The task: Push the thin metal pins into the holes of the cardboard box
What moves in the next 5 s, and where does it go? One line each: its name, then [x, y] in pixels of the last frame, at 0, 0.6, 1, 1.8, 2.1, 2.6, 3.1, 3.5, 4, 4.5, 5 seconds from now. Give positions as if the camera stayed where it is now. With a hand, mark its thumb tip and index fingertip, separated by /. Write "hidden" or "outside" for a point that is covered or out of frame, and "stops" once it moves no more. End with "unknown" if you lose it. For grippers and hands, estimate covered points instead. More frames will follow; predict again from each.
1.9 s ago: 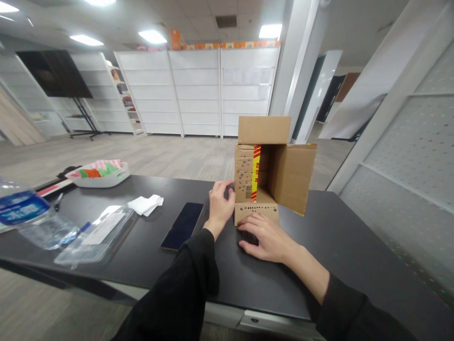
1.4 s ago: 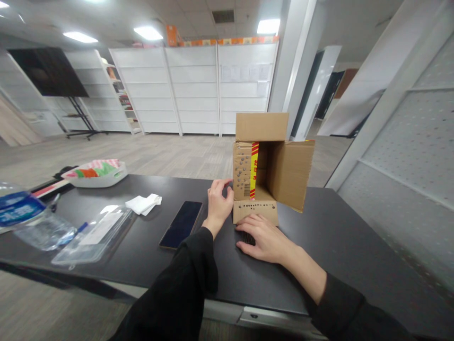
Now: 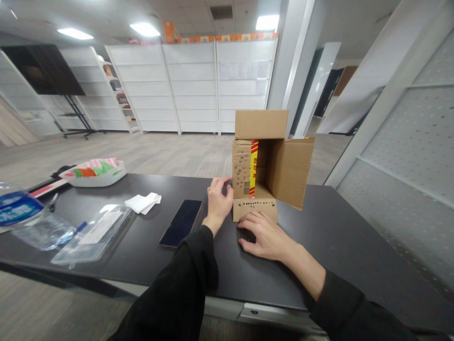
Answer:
right hand: [241, 241]/[238, 231] [241, 229]/[240, 231] [251, 206]/[246, 208] [249, 201]/[245, 201] [248, 202]/[243, 203] [245, 203]/[244, 206] [244, 203]/[244, 206] [245, 204]/[244, 206] [246, 207]/[244, 207] [244, 232]/[244, 227] [243, 245]/[242, 227]

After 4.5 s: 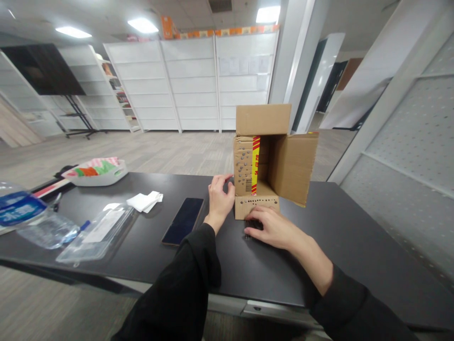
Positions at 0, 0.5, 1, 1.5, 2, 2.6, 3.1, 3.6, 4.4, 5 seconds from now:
right hand: [246, 230]/[246, 224] [245, 243]/[244, 224] [246, 241]/[244, 224] [244, 235]/[243, 225] [243, 221]/[244, 226] [245, 209]/[245, 217] [252, 198]/[247, 200] [254, 195]/[249, 196] [249, 200]/[244, 200] [250, 201]/[247, 200]

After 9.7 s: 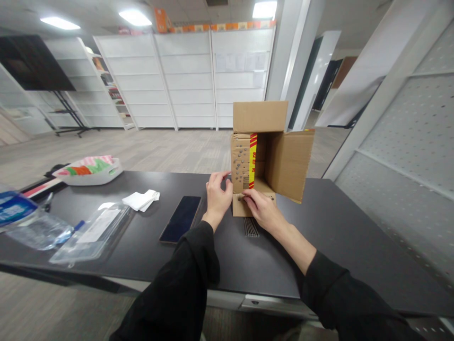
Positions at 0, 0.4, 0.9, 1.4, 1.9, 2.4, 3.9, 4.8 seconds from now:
right hand: [247, 199]/[241, 197] [250, 198]/[244, 192] [249, 198]/[243, 196] [247, 201]/[242, 201] [246, 202]/[245, 202] [247, 201]/[245, 201] [244, 236]/[241, 222] [254, 196]/[248, 199]

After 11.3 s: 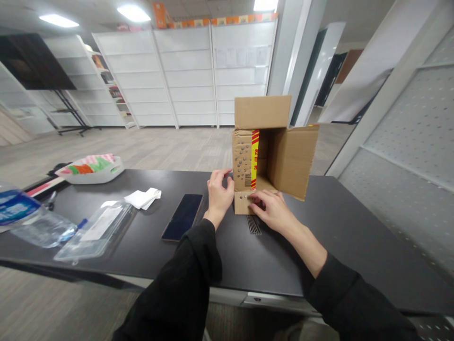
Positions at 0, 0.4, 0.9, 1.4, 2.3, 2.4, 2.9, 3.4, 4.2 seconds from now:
right hand: [252, 204]/[248, 200] [251, 216]/[252, 218] [250, 218]/[250, 220] [248, 222]/[247, 222] [244, 226]/[244, 225] [244, 226]/[244, 226] [244, 238]/[242, 225] stops

